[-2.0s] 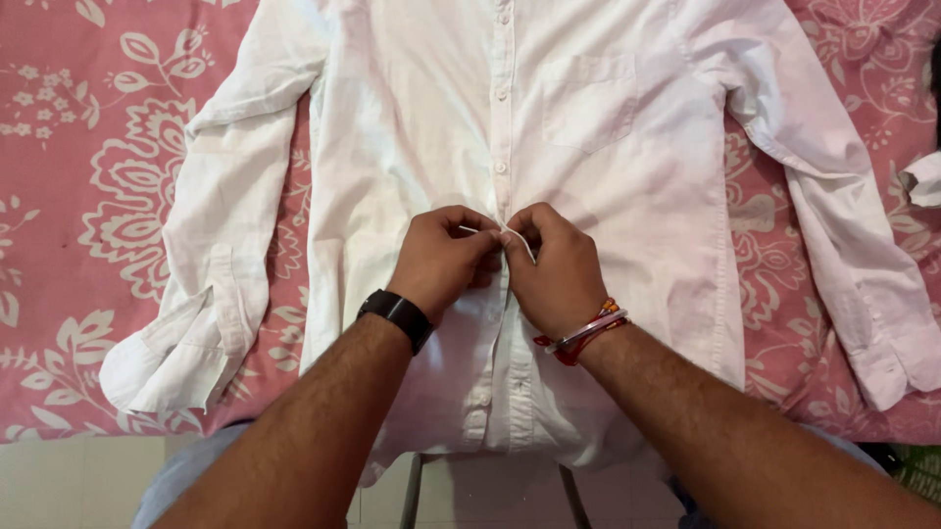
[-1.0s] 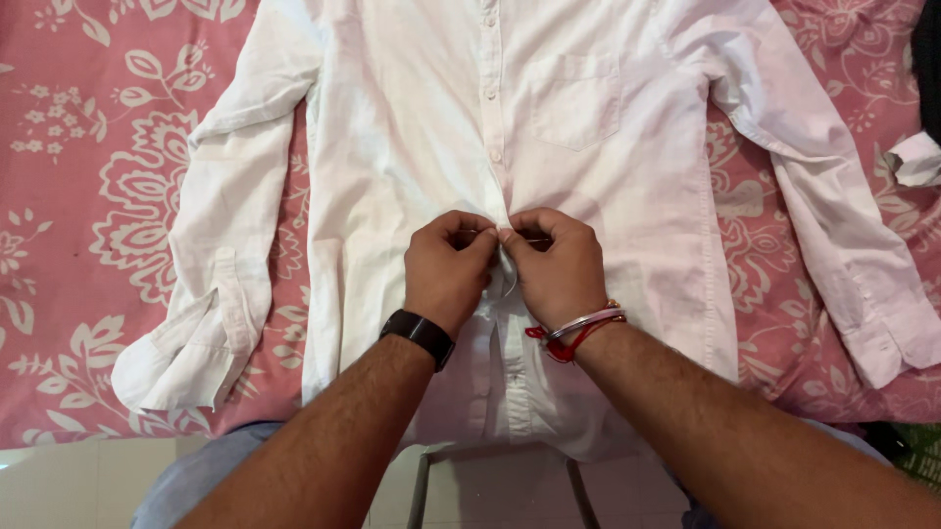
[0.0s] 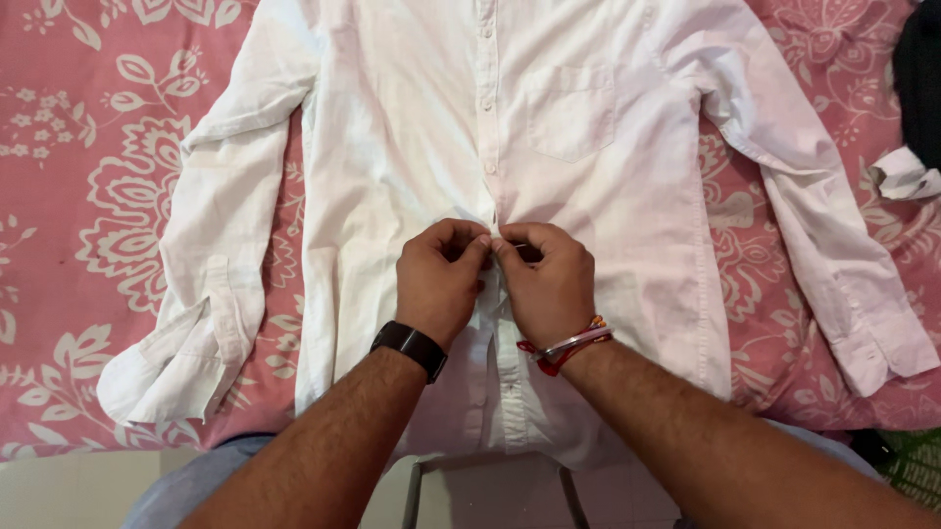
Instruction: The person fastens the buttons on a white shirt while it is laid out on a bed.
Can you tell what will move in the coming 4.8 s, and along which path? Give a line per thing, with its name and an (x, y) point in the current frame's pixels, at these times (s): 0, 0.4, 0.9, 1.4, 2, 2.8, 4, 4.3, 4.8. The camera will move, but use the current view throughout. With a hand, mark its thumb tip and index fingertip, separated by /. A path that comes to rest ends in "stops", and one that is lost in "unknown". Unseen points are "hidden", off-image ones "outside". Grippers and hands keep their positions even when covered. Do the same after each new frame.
white long-sleeved button-up shirt: (490, 168) (489, 172) (489, 175) (488, 175) (491, 180) (485, 188) (485, 183) (484, 190) (490, 162)
left hand: (488, 239)/(489, 239) (481, 237)/(487, 236) (482, 231)/(484, 236) (482, 232)/(481, 232) (478, 232)/(478, 226) (476, 235)/(476, 230) (481, 240)/(477, 228) (479, 248)/(478, 229) (479, 286)/(479, 278)
right hand: (498, 241)/(500, 234) (505, 249)/(493, 233) (491, 247)/(493, 239) (491, 246)/(498, 243) (493, 246)/(492, 235) (498, 247)/(497, 236) (496, 242)/(498, 240) (494, 254)/(499, 246) (491, 293)/(501, 276)

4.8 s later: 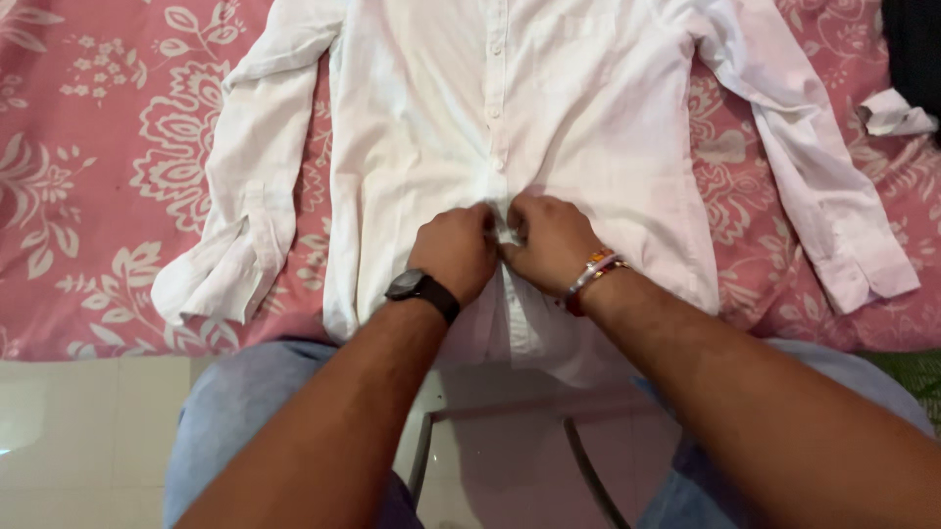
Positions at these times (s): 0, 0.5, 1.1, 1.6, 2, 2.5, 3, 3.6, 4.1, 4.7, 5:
white long-sleeved button-up shirt: (496, 113) (488, 114) (483, 114) (488, 129) (484, 131) (484, 122) (484, 122) (485, 121) (489, 127) (486, 123) (490, 132)
left hand: (490, 242)/(490, 235) (488, 231)/(482, 230) (487, 228)/(488, 229) (496, 244)/(495, 244) (498, 245)/(496, 245) (507, 236)/(505, 235) (501, 230)/(502, 230) (509, 228)/(505, 232) (502, 224)/(496, 218) (493, 224)/(497, 222) (496, 218)/(494, 215)
right hand: (502, 249)/(512, 231) (509, 232)/(510, 220) (499, 236)/(502, 244) (506, 242)/(510, 260) (522, 236)/(530, 238) (515, 235)/(522, 242) (521, 238)/(516, 233) (512, 239)/(515, 234) (513, 232)/(515, 225) stops

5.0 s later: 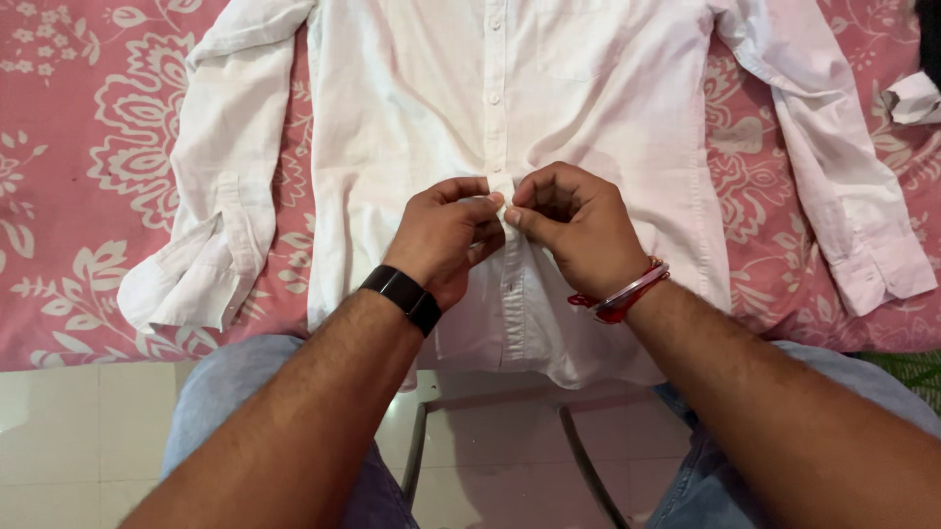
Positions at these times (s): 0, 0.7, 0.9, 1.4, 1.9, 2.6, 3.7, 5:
white long-sleeved button-up shirt: (496, 100) (553, 36) (553, 36) (557, 7) outside outside (591, 47) outside
left hand: (501, 195)/(499, 191) (496, 185)/(475, 161) outside outside outside unknown
right hand: (512, 213)/(517, 201) (652, 64)/(642, 68) outside outside outside outside outside (568, 180)/(579, 165)

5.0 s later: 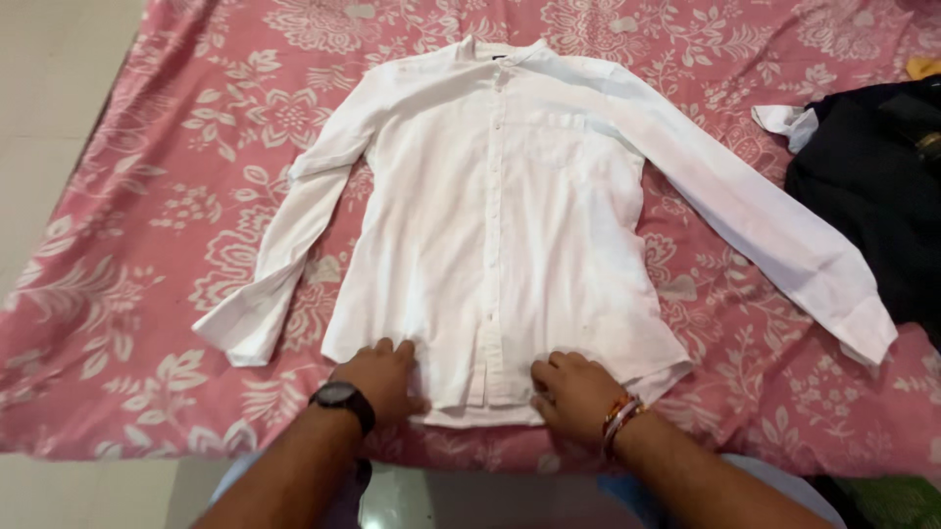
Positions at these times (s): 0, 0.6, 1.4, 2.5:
white long-sleeved button-up shirt: (494, 228) (465, 264) (484, 265) (484, 256)
left hand: (420, 404)/(407, 351) (459, 375)/(462, 370) (482, 369)/(478, 372) (480, 353)/(485, 364)
right hand: (529, 400)/(538, 382) (469, 394)/(476, 368) (493, 367)/(500, 364) (494, 364)/(490, 352)

